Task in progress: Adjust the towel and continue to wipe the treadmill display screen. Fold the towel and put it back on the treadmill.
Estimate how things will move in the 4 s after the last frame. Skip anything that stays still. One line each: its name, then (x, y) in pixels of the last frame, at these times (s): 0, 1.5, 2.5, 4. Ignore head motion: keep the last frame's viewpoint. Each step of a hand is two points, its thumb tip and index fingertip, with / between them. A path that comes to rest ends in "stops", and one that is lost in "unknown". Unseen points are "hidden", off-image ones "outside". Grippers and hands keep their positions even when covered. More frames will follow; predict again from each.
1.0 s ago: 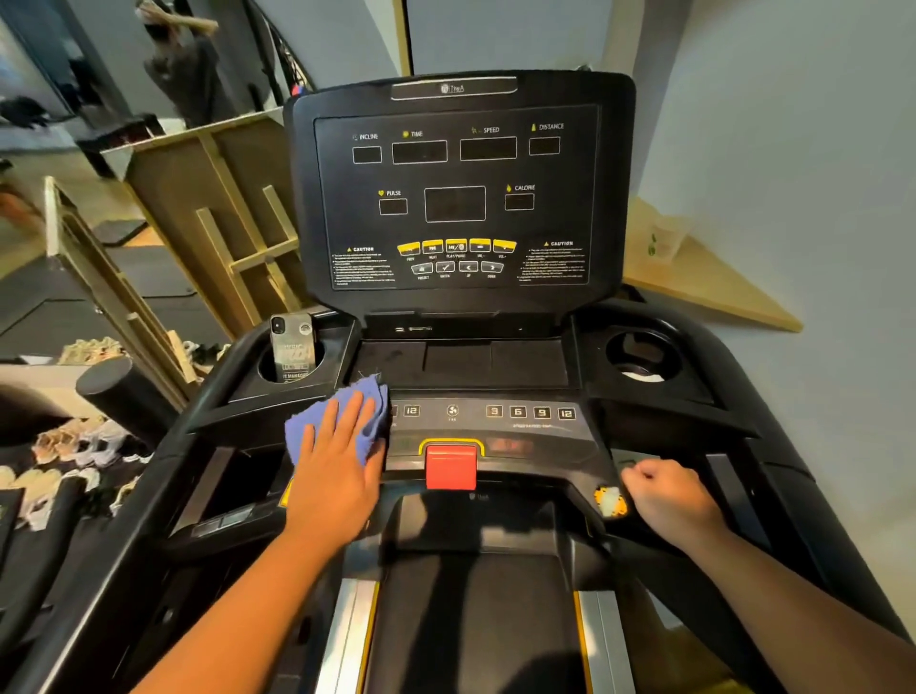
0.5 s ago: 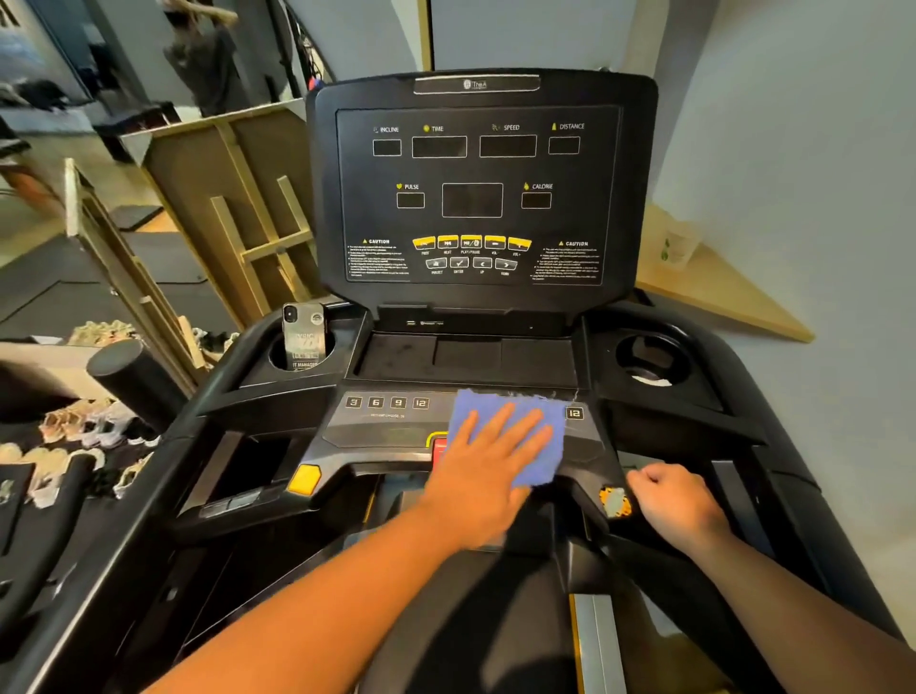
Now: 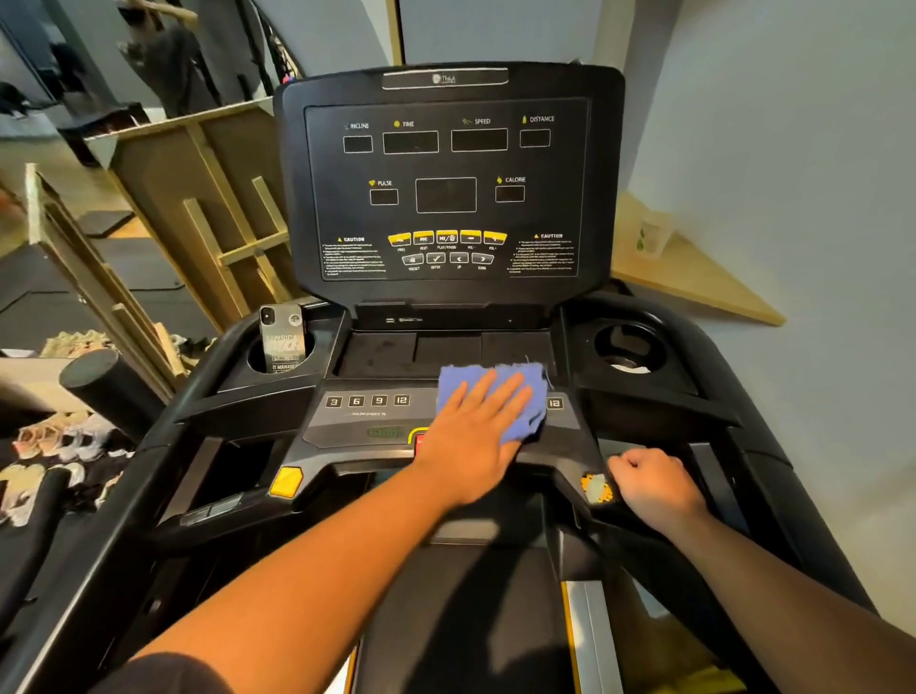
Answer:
blue towel: (495, 399) (478, 383) (478, 252) (210, 502)
left hand: (517, 438)/(523, 390) (465, 325)/(487, 352) (456, 256)/(473, 240) (190, 455)/(199, 442)
right hand: (614, 460)/(618, 490) (531, 342)/(512, 353) (555, 258)/(525, 246) (243, 515)/(241, 501)

